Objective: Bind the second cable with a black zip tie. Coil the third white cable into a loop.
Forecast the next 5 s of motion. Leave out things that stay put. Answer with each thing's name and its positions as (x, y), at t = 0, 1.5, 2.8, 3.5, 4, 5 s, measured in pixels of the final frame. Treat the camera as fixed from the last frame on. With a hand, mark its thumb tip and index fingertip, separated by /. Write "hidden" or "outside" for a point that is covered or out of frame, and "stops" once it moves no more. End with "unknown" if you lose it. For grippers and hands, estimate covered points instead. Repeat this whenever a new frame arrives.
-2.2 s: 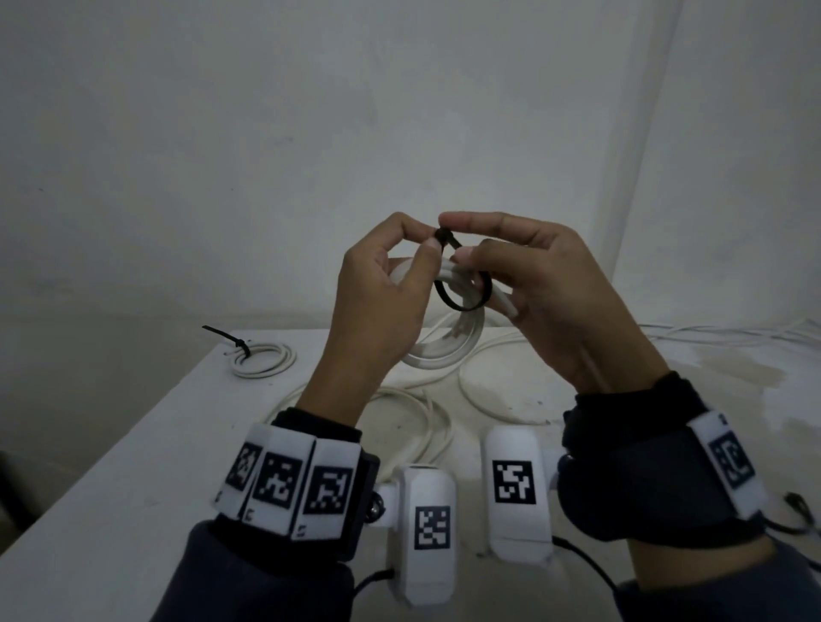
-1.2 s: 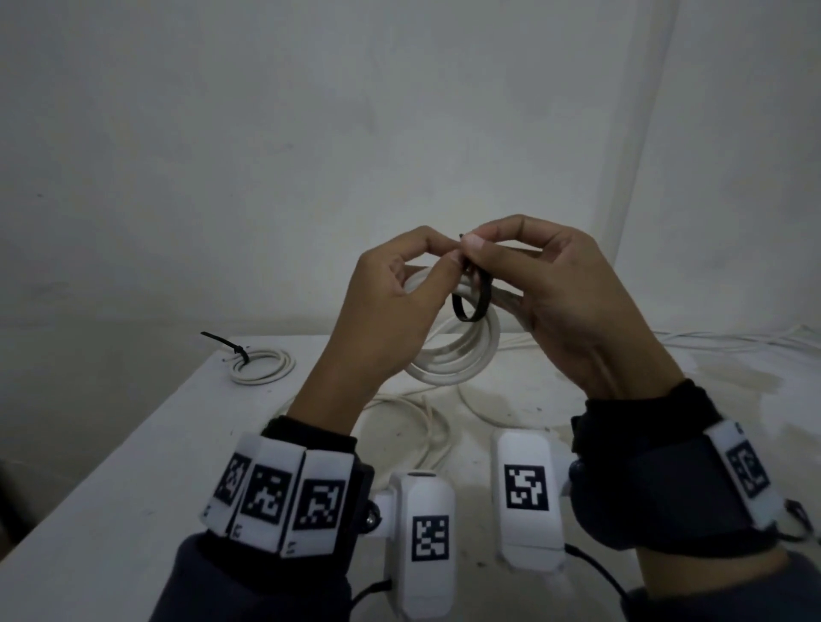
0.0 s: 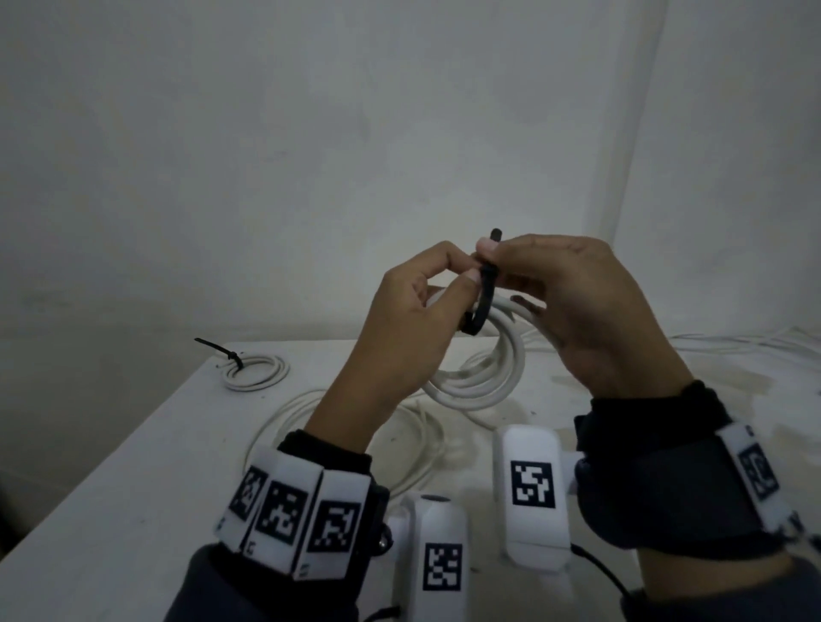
small coiled white cable: (475, 355) (355, 424) (221, 407) (214, 413) stops
black zip tie: (486, 285) (410, 322) (142, 409) (171, 408) stops
long white cable: (481, 421) (481, 421) (481, 421) (396, 357) (469, 386) (533, 422)
left hand: (471, 271)/(480, 292) (415, 355)/(378, 375) (228, 392)/(179, 395) (272, 381)/(281, 370) (387, 445)/(390, 434) (511, 342)/(531, 356)
right hand: (478, 248)/(473, 264) (413, 289)/(413, 301) (413, 422)/(410, 394) (451, 377)/(462, 365) (481, 437)/(479, 415) (559, 489)/(535, 501)

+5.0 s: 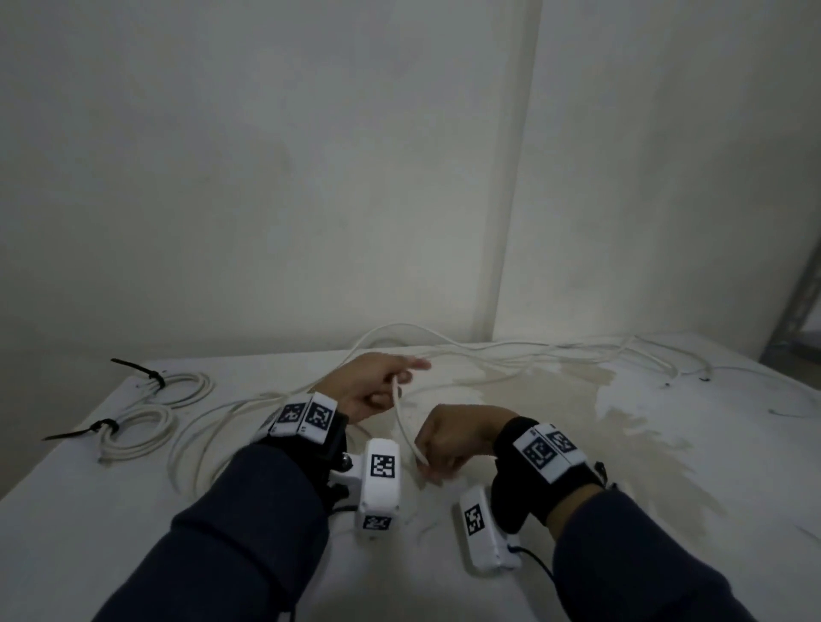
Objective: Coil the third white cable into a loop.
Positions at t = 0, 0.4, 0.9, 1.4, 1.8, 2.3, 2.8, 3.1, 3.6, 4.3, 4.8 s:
long white cable: (403, 417) (375, 437) (369, 379) (320, 414) (320, 586) (368, 424) (336, 445) (337, 461) (355, 491) (343, 437) (333, 455)
left hand: (408, 354)/(423, 365) (355, 403)/(355, 396) (383, 361)/(382, 394) (309, 414)/(301, 400) (267, 473)/(266, 480) (306, 415)/(291, 367) (304, 420)/(317, 397) (342, 438)/(349, 430) (349, 458)/(360, 455) (342, 440)/(344, 429) (332, 420)/(343, 421)
right hand: (442, 469)/(422, 480) (442, 356)/(445, 367) (375, 377)/(371, 373) (411, 457)/(442, 450) (403, 504)/(417, 494) (446, 374)/(454, 370) (366, 421)/(351, 419) (358, 437)/(358, 443) (368, 451)/(368, 451) (346, 444)/(350, 426) (340, 478)/(340, 453)

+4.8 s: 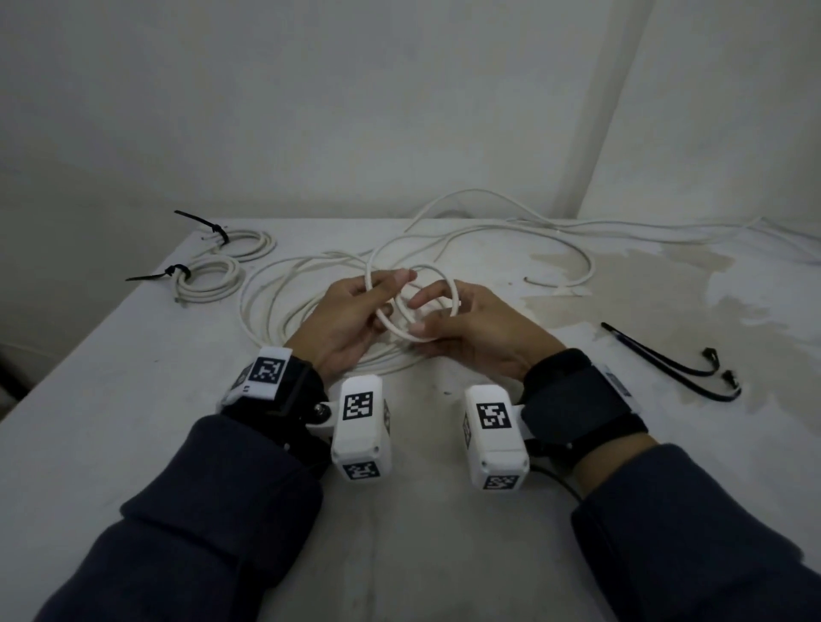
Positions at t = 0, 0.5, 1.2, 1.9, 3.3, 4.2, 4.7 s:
long white cable: (416, 298) (423, 269) (436, 286) (424, 183) (378, 135) (414, 91) (426, 94)
left hand: (406, 273)/(417, 276) (414, 290)/(418, 287) (404, 270)/(416, 259) (398, 148)/(434, 147) (361, 65)/(368, 109) (371, 92)/(415, 167) (439, 156)/(447, 149)
right hand: (413, 333)/(415, 306) (456, 271)/(451, 253) (466, 245)/(456, 275) (435, 141)/(456, 157) (384, 102)/(370, 122) (456, 50)/(432, 88) (472, 21)/(446, 66)

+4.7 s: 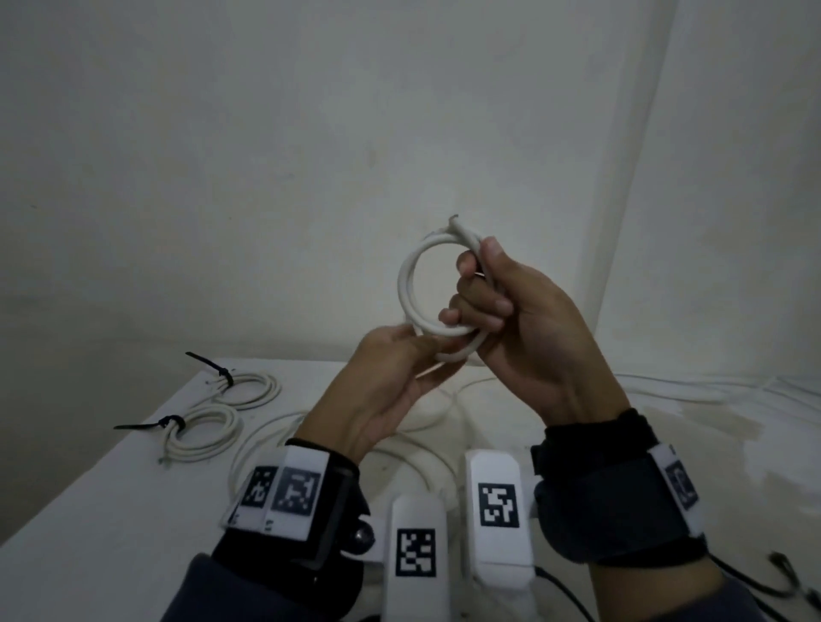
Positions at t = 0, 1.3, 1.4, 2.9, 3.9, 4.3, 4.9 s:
long white cable: (443, 285) (406, 330) (406, 333) (405, 327) (490, 276) (460, 283) (407, 313)
left hand: (454, 334)/(461, 325) (403, 259)/(411, 303) (418, 266)/(392, 309) (397, 245)/(394, 291) (449, 324)/(456, 391) (351, 282)/(377, 278) (325, 243)/(340, 222)
right hand: (486, 237)/(464, 271) (419, 285)/(425, 296) (411, 291)/(418, 303) (422, 271)/(410, 296) (544, 248)/(536, 258) (512, 253)/(511, 262) (451, 269)/(461, 284)

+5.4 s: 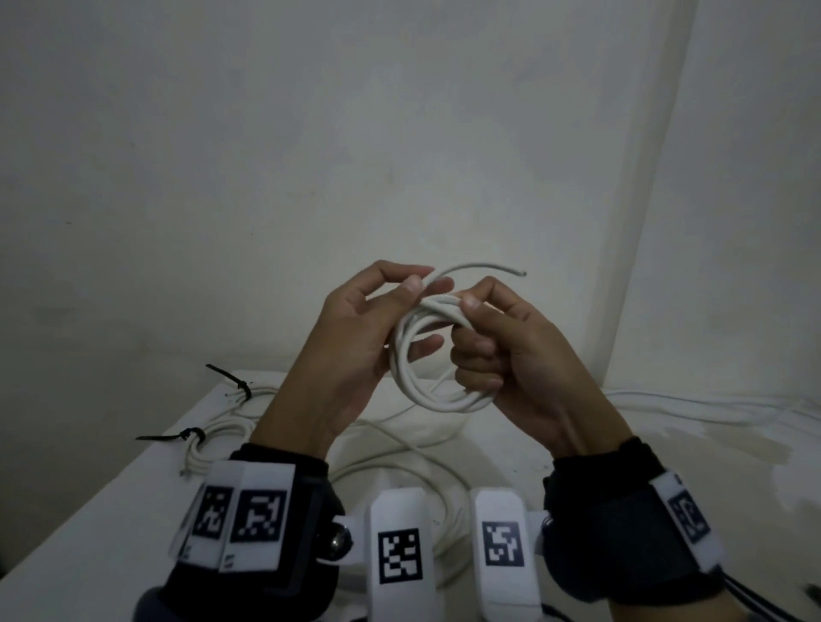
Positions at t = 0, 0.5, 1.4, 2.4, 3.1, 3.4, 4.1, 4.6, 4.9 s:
long white cable: (439, 349) (448, 339) (427, 343) (427, 352) (457, 363) (442, 381) (463, 347) (460, 378) (464, 378)
left hand: (416, 280)/(435, 278) (418, 287)/(455, 285) (397, 286)/(396, 300) (406, 283)/(420, 301) (448, 301)/(447, 311) (431, 324)/(425, 325) (427, 293)/(423, 304) (435, 331)/(448, 331) (455, 312)/(441, 329)
right hand: (463, 299)/(477, 314) (469, 290)/(482, 277) (468, 295)/(448, 284) (451, 313)/(436, 314) (458, 334)/(484, 327) (455, 340)/(465, 335) (470, 304)/(465, 271) (449, 330)/(446, 312) (455, 327)/(453, 312)

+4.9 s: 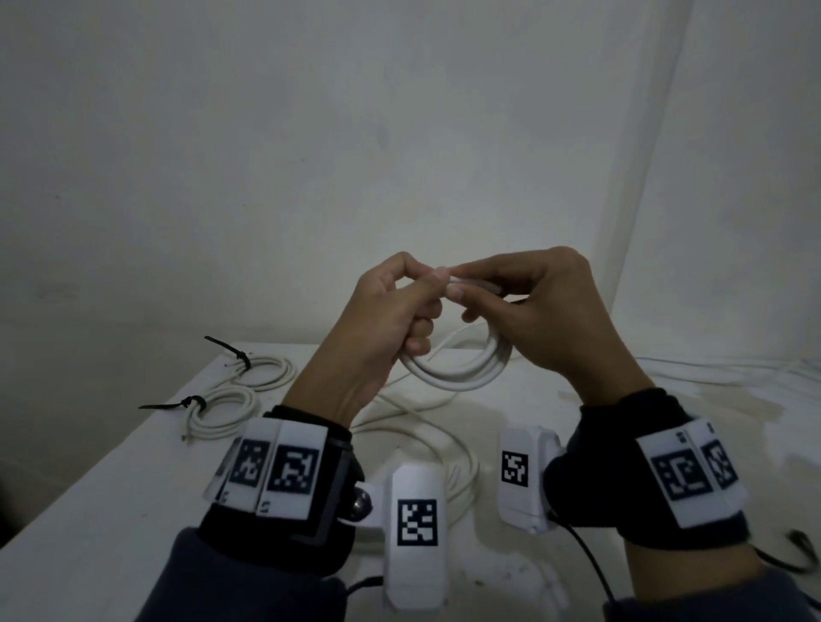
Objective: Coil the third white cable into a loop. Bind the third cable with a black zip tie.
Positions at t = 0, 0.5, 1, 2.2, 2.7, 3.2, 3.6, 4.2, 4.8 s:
long white cable: (455, 336) (486, 439) (491, 460) (489, 465) (462, 483) (439, 492) (440, 489) (465, 490) (459, 491)
black zip tie: (785, 566) (785, 566) (785, 566) (660, 433) (511, 432) (482, 465) (477, 458) (505, 470) (480, 476)
left hand: (446, 271)/(432, 287) (486, 390)/(480, 397) (487, 411)/(484, 421) (484, 415)/(474, 423) (464, 414)/(465, 433) (442, 427)/(443, 434) (435, 426)/(447, 433) (465, 424)/(478, 422) (456, 426)/(469, 426)
right hand: (446, 285)/(443, 270) (490, 394)/(486, 396) (627, 481)/(623, 464) (609, 392)/(631, 405) (484, 387)/(481, 415) (469, 456)/(457, 452) (480, 435)/(462, 429) (514, 408)/(501, 389) (478, 439)/(467, 416)

